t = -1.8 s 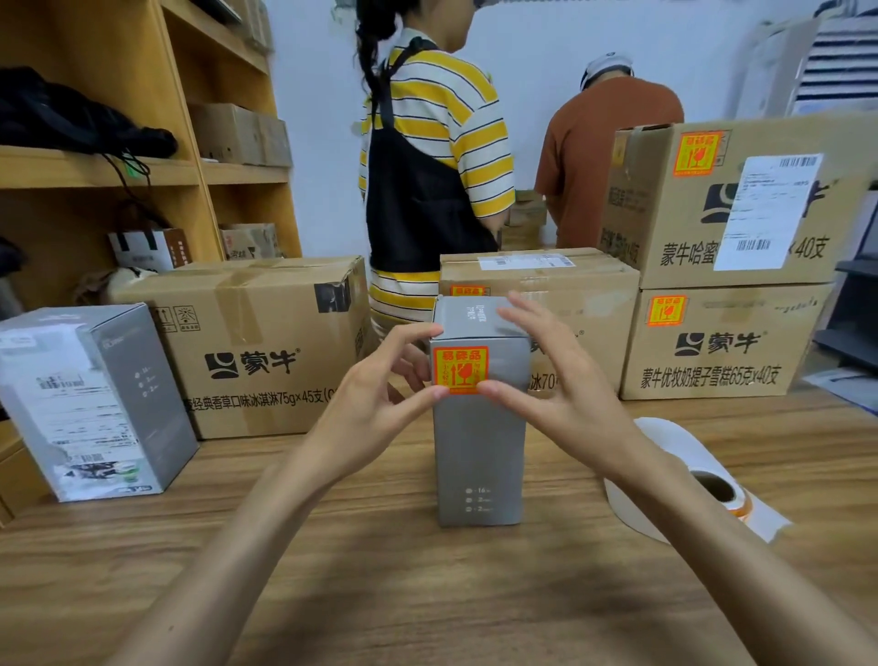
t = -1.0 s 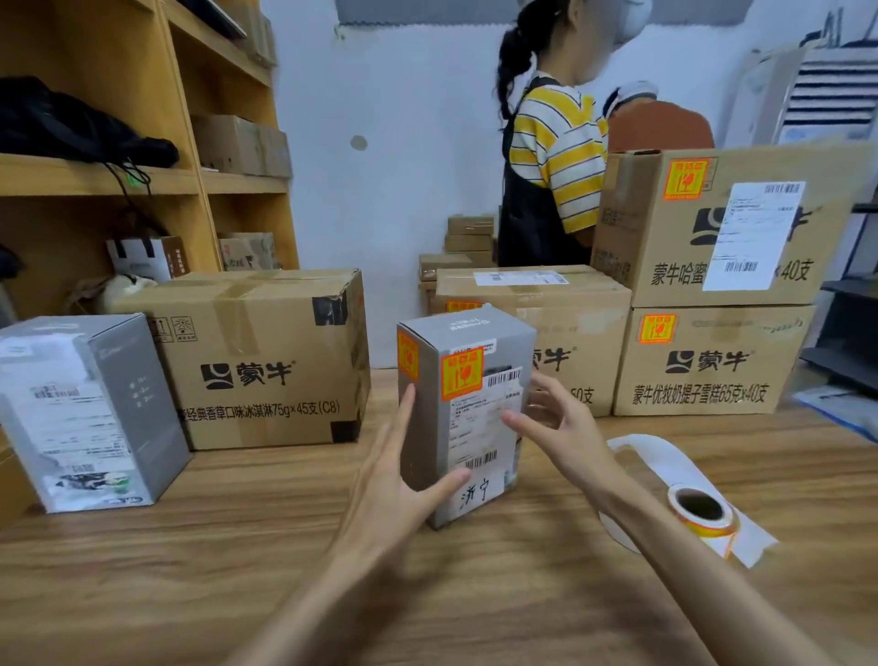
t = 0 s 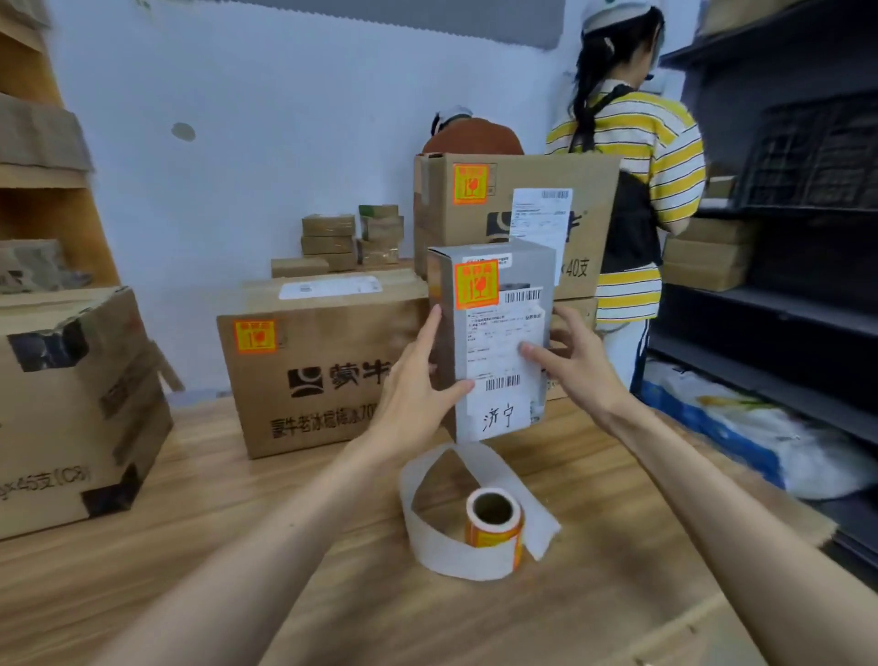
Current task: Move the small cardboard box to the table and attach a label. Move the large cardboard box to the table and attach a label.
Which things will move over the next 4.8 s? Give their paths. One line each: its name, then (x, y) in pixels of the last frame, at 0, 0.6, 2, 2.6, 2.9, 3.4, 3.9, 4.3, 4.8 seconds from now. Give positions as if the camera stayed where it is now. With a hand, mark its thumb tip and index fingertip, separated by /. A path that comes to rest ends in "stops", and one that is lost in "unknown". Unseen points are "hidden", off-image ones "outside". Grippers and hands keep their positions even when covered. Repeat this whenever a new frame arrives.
small gray box with orange stickers: (491, 341) (564, 358) stops
large cardboard box with black corner tape: (71, 409) (71, 409) (71, 409) (81, 415) (90, 412) (127, 423) (110, 438) (112, 477) (164, 518)
left hand: (472, 379)/(432, 301) (546, 387)/(527, 316) outside outside outside outside outside outside outside
right hand: (525, 346)/(536, 306) (591, 370)/(595, 348) (158, 440)/(201, 426) outside/(22, 324) (36, 356)/(53, 328) (112, 379)/(120, 340) (84, 418)/(123, 335) (145, 438)/(174, 370) (239, 461)/(272, 378)

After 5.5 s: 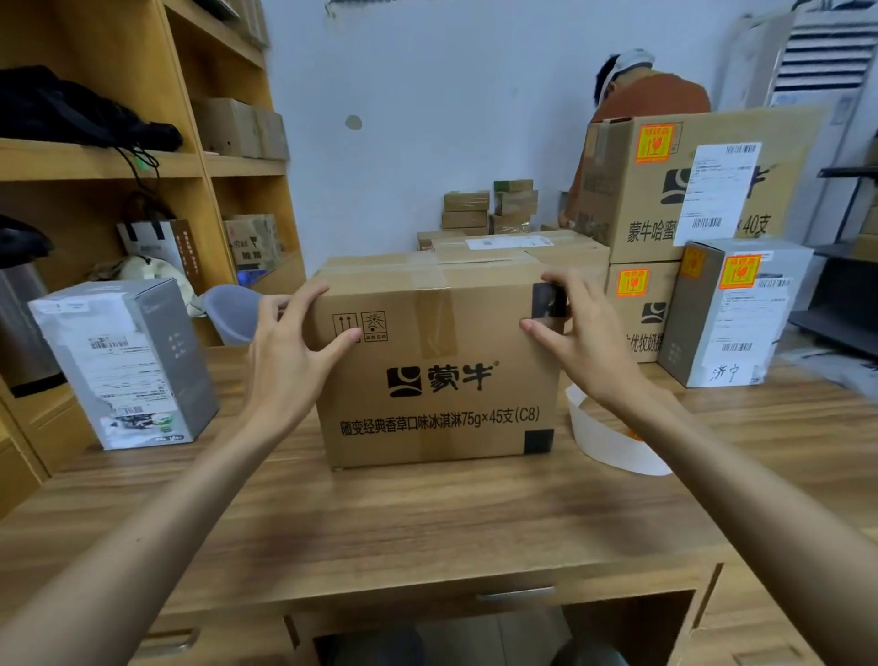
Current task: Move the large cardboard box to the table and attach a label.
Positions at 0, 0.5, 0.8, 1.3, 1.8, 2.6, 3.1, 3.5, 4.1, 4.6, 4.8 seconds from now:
roll of orange labels with white backing strip: (624, 442) (624, 442) (661, 436) (685, 436) (676, 442) (672, 439) (676, 441) (676, 441) (672, 440) (668, 443) (664, 441)
orange and yellow fragile sticker: hidden hidden hidden (671, 452) (666, 454) (661, 460) (666, 464) (665, 465) (667, 454) (716, 456) (692, 430)
left hand: (357, 327)/(325, 279) (540, 396)/(534, 370) (645, 451)/(639, 424) (614, 438)/(604, 446) (615, 429)/(624, 412) (641, 447)/(651, 451) (655, 450)/(669, 457) (654, 451)/(665, 458) (624, 437)/(631, 445) (625, 431)/(633, 437) (630, 416)/(634, 411)
right hand: (525, 322)/(540, 280) (622, 386)/(630, 386) (670, 435)/(661, 430) (663, 439)/(671, 425) (655, 443)/(651, 442) (654, 450)/(674, 458) (659, 450)/(668, 457) (658, 454)/(666, 460) (681, 464)/(688, 476) (729, 456)/(747, 473) (712, 446)/(723, 459)

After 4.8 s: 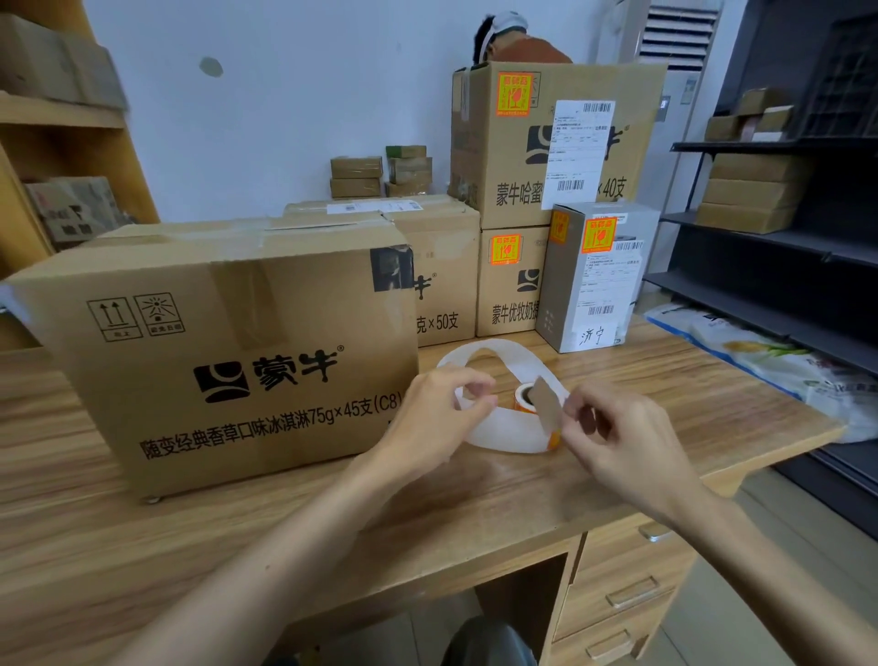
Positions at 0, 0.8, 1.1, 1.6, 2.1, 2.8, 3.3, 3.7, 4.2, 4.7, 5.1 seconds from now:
orange and yellow fragile sticker: (546, 405) (391, 399) (330, 417) (129, 355) (77, 324) (88, 309) (95, 314) (101, 312) stops
left hand: (492, 394)/(497, 387) (369, 396)/(369, 410) (308, 414)/(305, 427) (96, 350)/(99, 358) (47, 312)/(46, 333) (60, 300)/(12, 300) (50, 280)/(37, 268) (87, 326)/(36, 270) (59, 311)/(40, 280) (72, 340)/(39, 277) (59, 291)/(37, 288)
right hand: (563, 420)/(575, 431) (422, 374)/(430, 385) (349, 400)/(356, 409) (148, 339)/(153, 351) (89, 308)/(108, 319) (111, 299)/(148, 293) (92, 280)/(155, 269) (115, 328)/(164, 270) (109, 299)/(164, 270) (125, 328)/(165, 273) (96, 287)/(155, 268)

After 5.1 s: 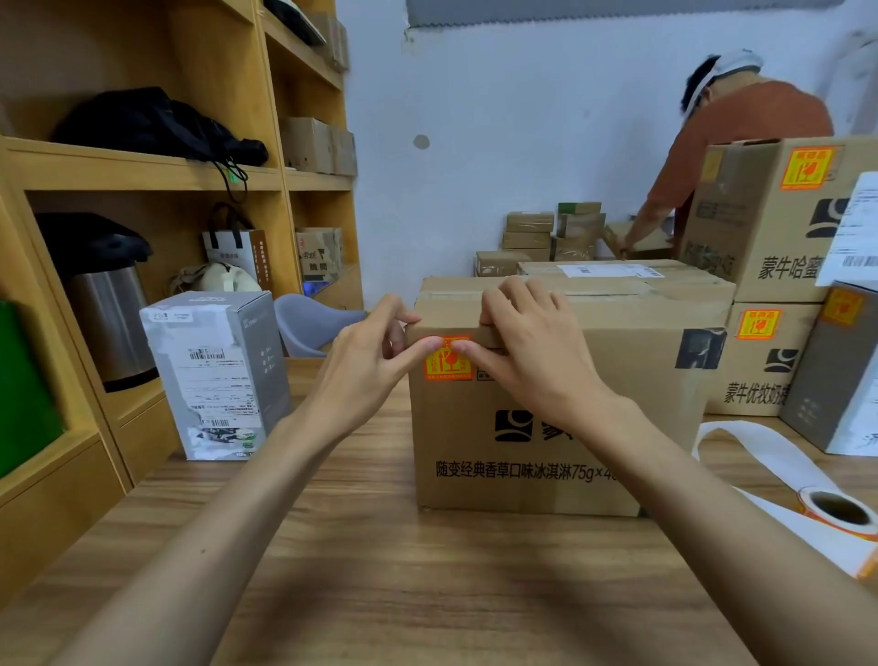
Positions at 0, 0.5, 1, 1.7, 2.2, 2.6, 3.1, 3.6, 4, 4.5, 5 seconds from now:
roll of orange labels with white backing strip: (837, 523) (837, 523) (837, 523) (856, 530) (849, 528) (847, 531) (853, 531) (859, 533) stops
orange and yellow fragile sticker: hidden hidden hidden (866, 547) (840, 545) (830, 547) (833, 556) (831, 571) (832, 578) (829, 575) (835, 561)
left hand: (437, 336)/(414, 330) (434, 337)/(418, 307) (709, 508)/(703, 464) (809, 519)/(804, 525) (762, 510)/(755, 496) (794, 520)/(787, 526) (797, 526)/(800, 536) (811, 550)/(829, 561) (817, 551)/(843, 562) (823, 551)/(837, 556) (817, 538)/(827, 546)
right hand: (458, 335)/(493, 323) (484, 342)/(501, 320) (753, 449)/(765, 440) (850, 544)/(848, 521) (821, 536)/(824, 524) (813, 536)/(814, 529) (825, 547)/(873, 544) (823, 569)/(846, 576) (827, 562)/(852, 580) (836, 562)/(846, 577) (835, 553)/(842, 564)

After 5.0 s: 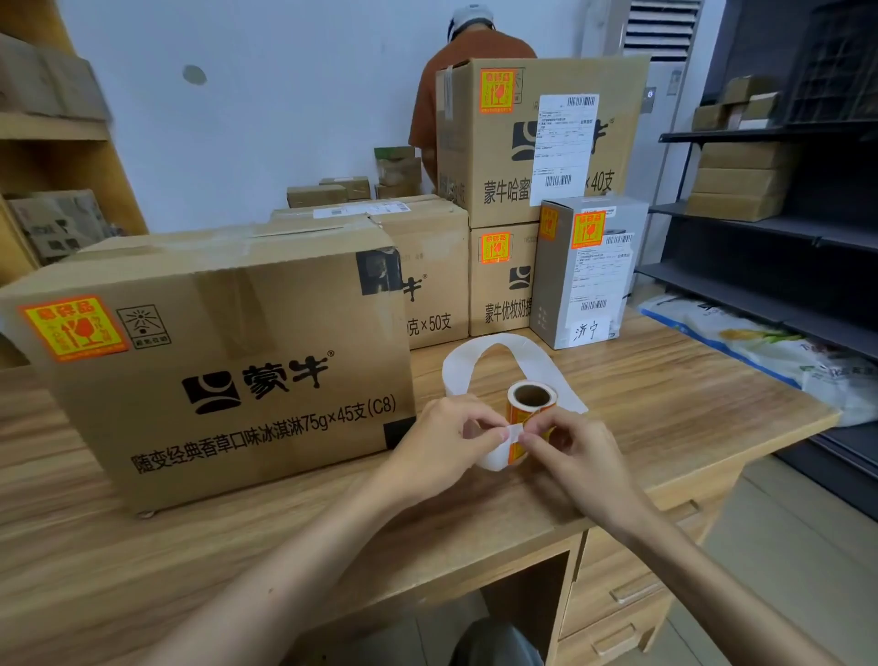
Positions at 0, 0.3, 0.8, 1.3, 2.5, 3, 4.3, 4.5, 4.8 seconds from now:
large cardboard box with black corner tape: (226, 364) (226, 364) (226, 364) (226, 364) (226, 364) (226, 364) (171, 432) (83, 473) outside
orange and yellow fragile sticker: (517, 442) (522, 429) (546, 429) (561, 407) (309, 408) (249, 358) (201, 338) (174, 334) (215, 272)
left hand: (504, 427)/(513, 431) (491, 416)/(501, 423) (488, 411)/(497, 421) (484, 403)/(490, 407) (287, 409)/(283, 423) outside outside outside outside
right hand: (519, 435)/(521, 443) (534, 435)/(536, 442) (566, 431)/(563, 437) (585, 413)/(589, 419) (332, 398)/(338, 403) (276, 361)/(276, 369) (232, 351)/(240, 349) (178, 353)/(232, 336) (212, 280)/(206, 272)

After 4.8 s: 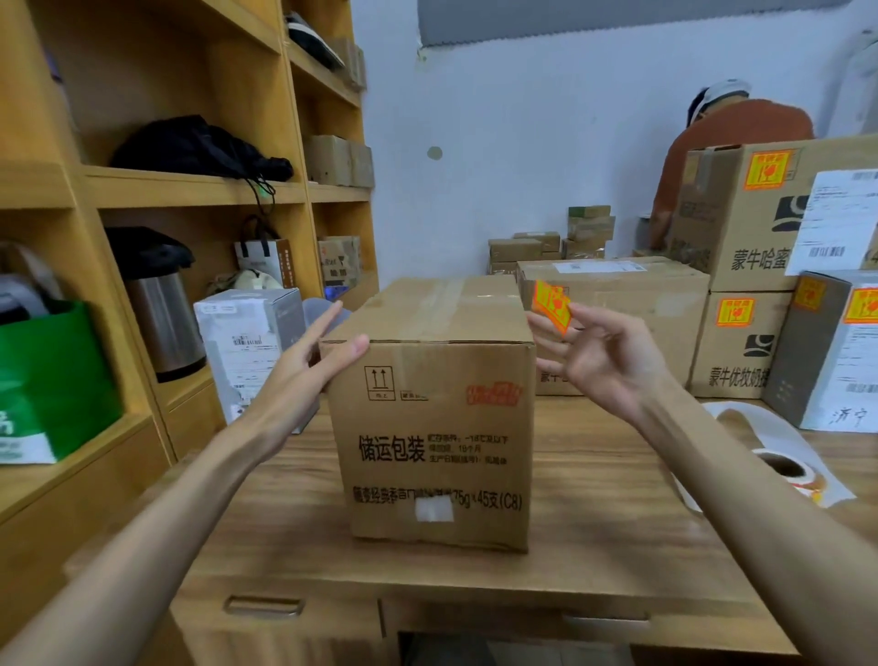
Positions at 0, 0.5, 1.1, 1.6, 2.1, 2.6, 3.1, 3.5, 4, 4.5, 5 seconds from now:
large cardboard box with black corner tape: (434, 412) (463, 398) (475, 380) stops
orange and yellow fragile sticker: (551, 308) (565, 361) (532, 331) (413, 353) stops
left hand: (368, 341)/(364, 305) (402, 349)/(390, 306) (405, 328)/(398, 290) (404, 347)/(406, 312) (403, 345)/(405, 311) (404, 340)/(406, 311) (413, 330)/(407, 317) (418, 357)/(409, 314) (410, 373)/(407, 315) (404, 338)/(408, 318) (422, 367)/(406, 318)
right hand: (562, 313)/(533, 307) (586, 363)/(592, 368) (551, 334)/(562, 336) (428, 349)/(436, 357) (434, 347)/(438, 356) (445, 337)/(474, 326) (426, 334)/(451, 321) (429, 361)/(453, 321) (437, 366)/(453, 318) (438, 325)/(455, 319) (429, 365)/(455, 321)

